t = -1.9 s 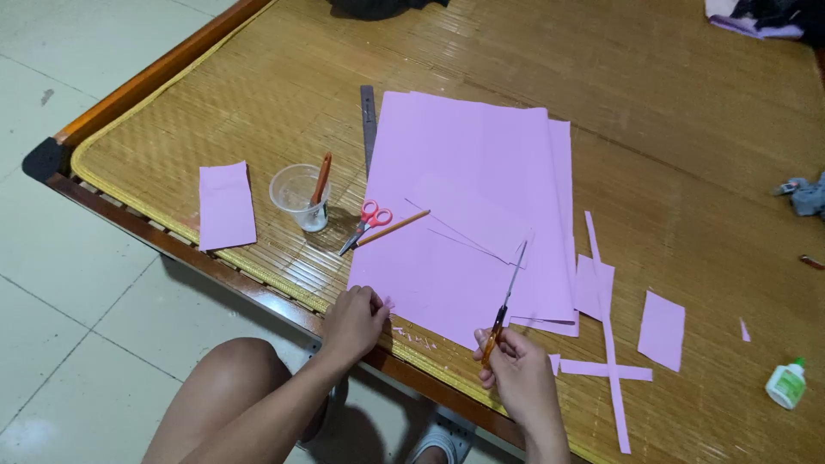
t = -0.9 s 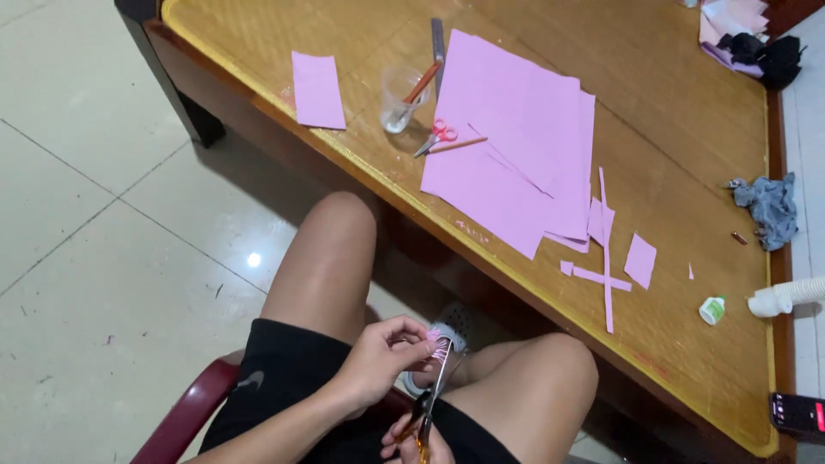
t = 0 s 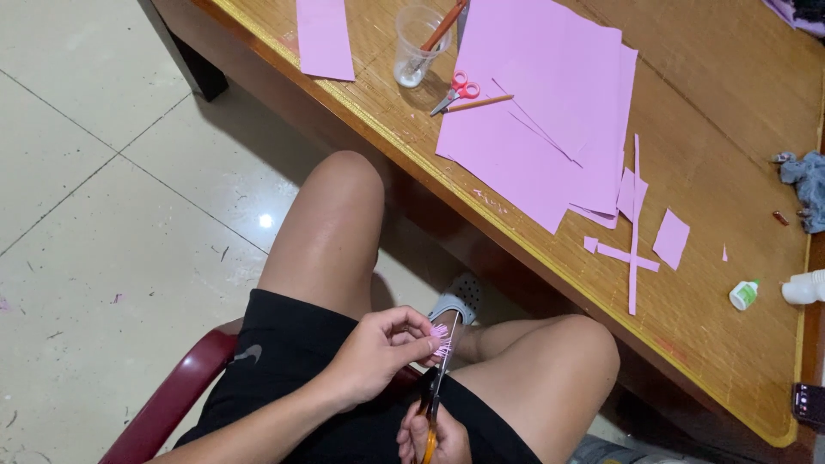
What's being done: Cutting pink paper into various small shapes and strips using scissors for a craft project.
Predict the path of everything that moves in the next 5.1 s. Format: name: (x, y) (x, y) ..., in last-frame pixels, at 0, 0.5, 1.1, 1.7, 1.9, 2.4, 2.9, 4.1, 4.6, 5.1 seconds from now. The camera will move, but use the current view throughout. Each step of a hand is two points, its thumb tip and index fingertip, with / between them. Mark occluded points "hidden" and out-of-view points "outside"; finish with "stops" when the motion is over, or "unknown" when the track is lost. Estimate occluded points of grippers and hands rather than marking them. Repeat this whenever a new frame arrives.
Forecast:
small fringed pink paper piece: (440, 340) (437, 353) (433, 359) (434, 356) (436, 360) (438, 362) (441, 364) (444, 355) (444, 356) (438, 352)
left hand: (438, 343)/(437, 340) (440, 358)/(429, 355) (435, 366)/(428, 362) (436, 367)/(431, 350) (437, 364)/(435, 361) (438, 358)/(442, 366) (438, 365)/(439, 364) (440, 355)/(450, 353) (437, 357)/(448, 355) (440, 353)/(417, 347)
right hand: (414, 409)/(404, 427) (410, 423)/(408, 438) (407, 436)/(412, 451) (412, 433)/(414, 450) (412, 432)/(414, 448) (413, 431)/(414, 449) (412, 431)/(414, 446) (412, 427)/(408, 437) (414, 421)/(413, 444) (412, 419)/(411, 446)

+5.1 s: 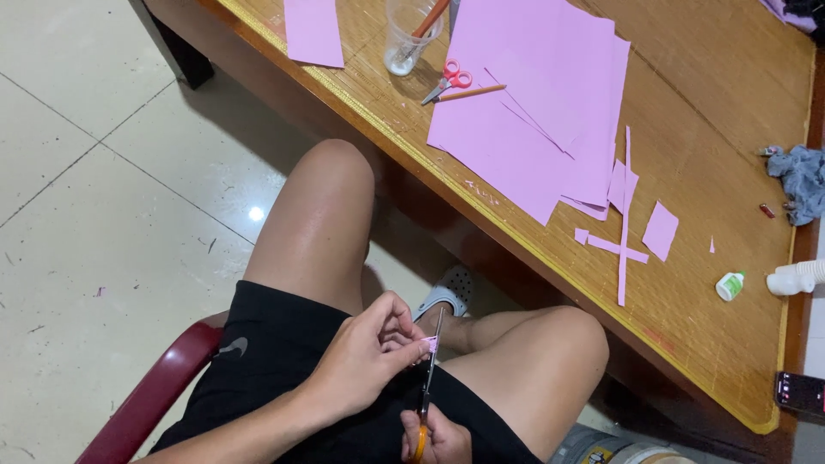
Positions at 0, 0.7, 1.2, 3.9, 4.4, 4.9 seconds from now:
orange-handled scissors: (427, 387) (425, 382) (428, 381) hidden (412, 377) (414, 369)
small fringed pink paper piece: (431, 344) (427, 349) (427, 344) (435, 300) stops
left hand: (433, 345)/(409, 339) (429, 351)/(415, 346) (425, 345)/(407, 340) (430, 302)/(412, 287) stops

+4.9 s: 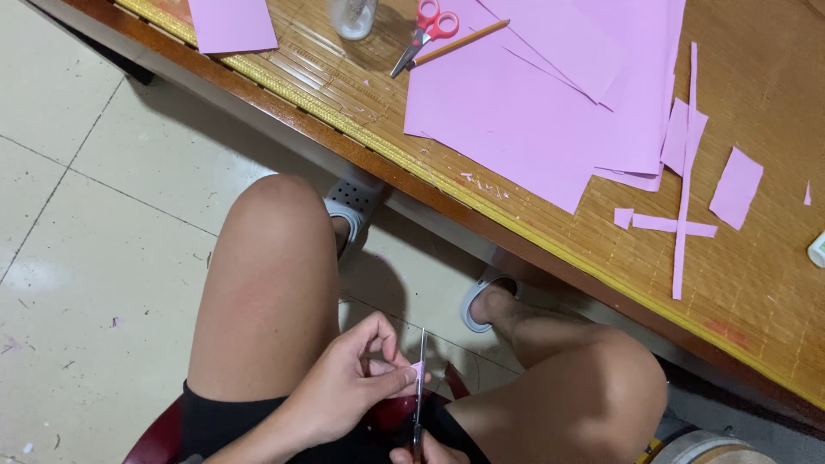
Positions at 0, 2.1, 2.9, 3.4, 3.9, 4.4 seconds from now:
left hand: (416, 372)/(388, 362) (417, 375)/(384, 369) (415, 374)/(379, 368) (416, 376)/(379, 376) stops
right hand: (397, 456)/(392, 443) outside/(399, 461) unknown

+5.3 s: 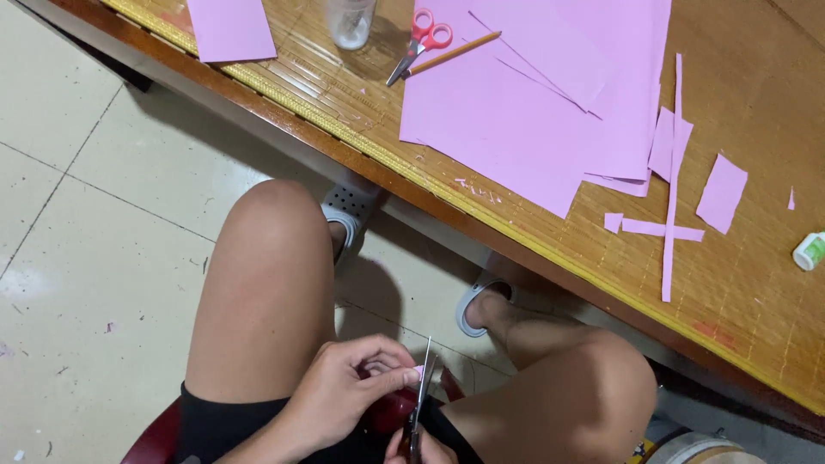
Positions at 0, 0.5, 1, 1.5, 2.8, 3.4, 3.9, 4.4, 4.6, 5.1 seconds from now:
right hand: (387, 454)/(391, 461) (383, 446)/(391, 455) (385, 446)/(393, 451) (389, 439)/(392, 438) (387, 442)/(393, 444) (387, 442)/(383, 424) (391, 440)/(388, 425) (383, 444)/(389, 451) stops

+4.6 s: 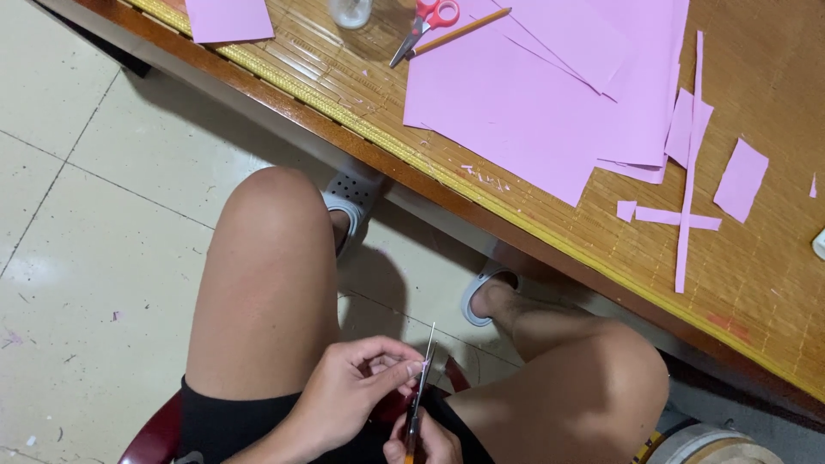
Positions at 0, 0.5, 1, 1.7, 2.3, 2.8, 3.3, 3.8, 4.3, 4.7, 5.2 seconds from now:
right hand: (387, 438)/(393, 443) (386, 440)/(396, 441) (392, 432)/(390, 408) (389, 432)/(387, 420) (383, 449)/(402, 455) (388, 441)/(402, 456) (385, 447)/(402, 455) (380, 447)/(400, 457) (381, 437)/(392, 445) (381, 438)/(390, 441) (389, 436)/(394, 434)

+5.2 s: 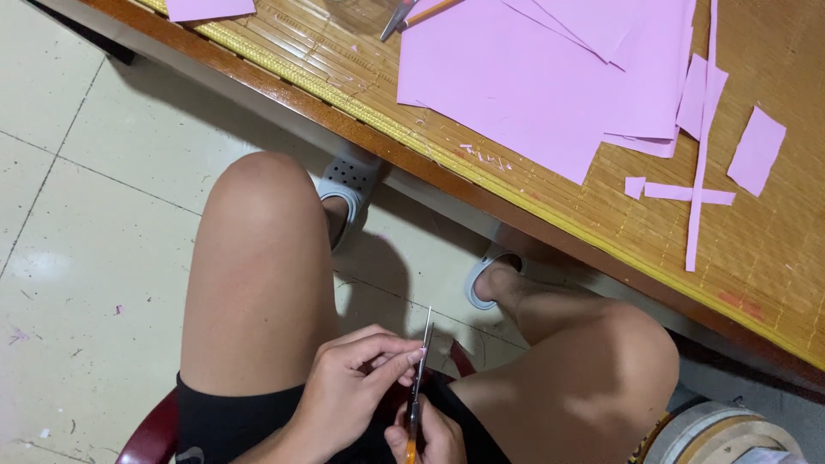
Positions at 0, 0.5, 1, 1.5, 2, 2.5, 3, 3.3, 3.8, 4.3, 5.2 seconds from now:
left hand: (416, 357)/(424, 353) (415, 356)/(424, 345) (415, 351)/(412, 359) (412, 349)/(406, 367) (412, 348)/(409, 364) (410, 351)/(411, 361) (412, 349)/(410, 367) (412, 349)/(409, 368) (413, 348)/(410, 365) (413, 349)/(410, 368) (420, 357)/(413, 376)
right hand: (390, 427)/(397, 423) (391, 418)/(398, 383) (391, 421)/(396, 407) (394, 422)/(390, 419) (386, 428)/(392, 437) (392, 427)/(396, 430) (388, 432)/(397, 442) (391, 429)/(395, 431) (394, 430)/(395, 442) (389, 433)/(400, 440) (398, 443)/(399, 456)

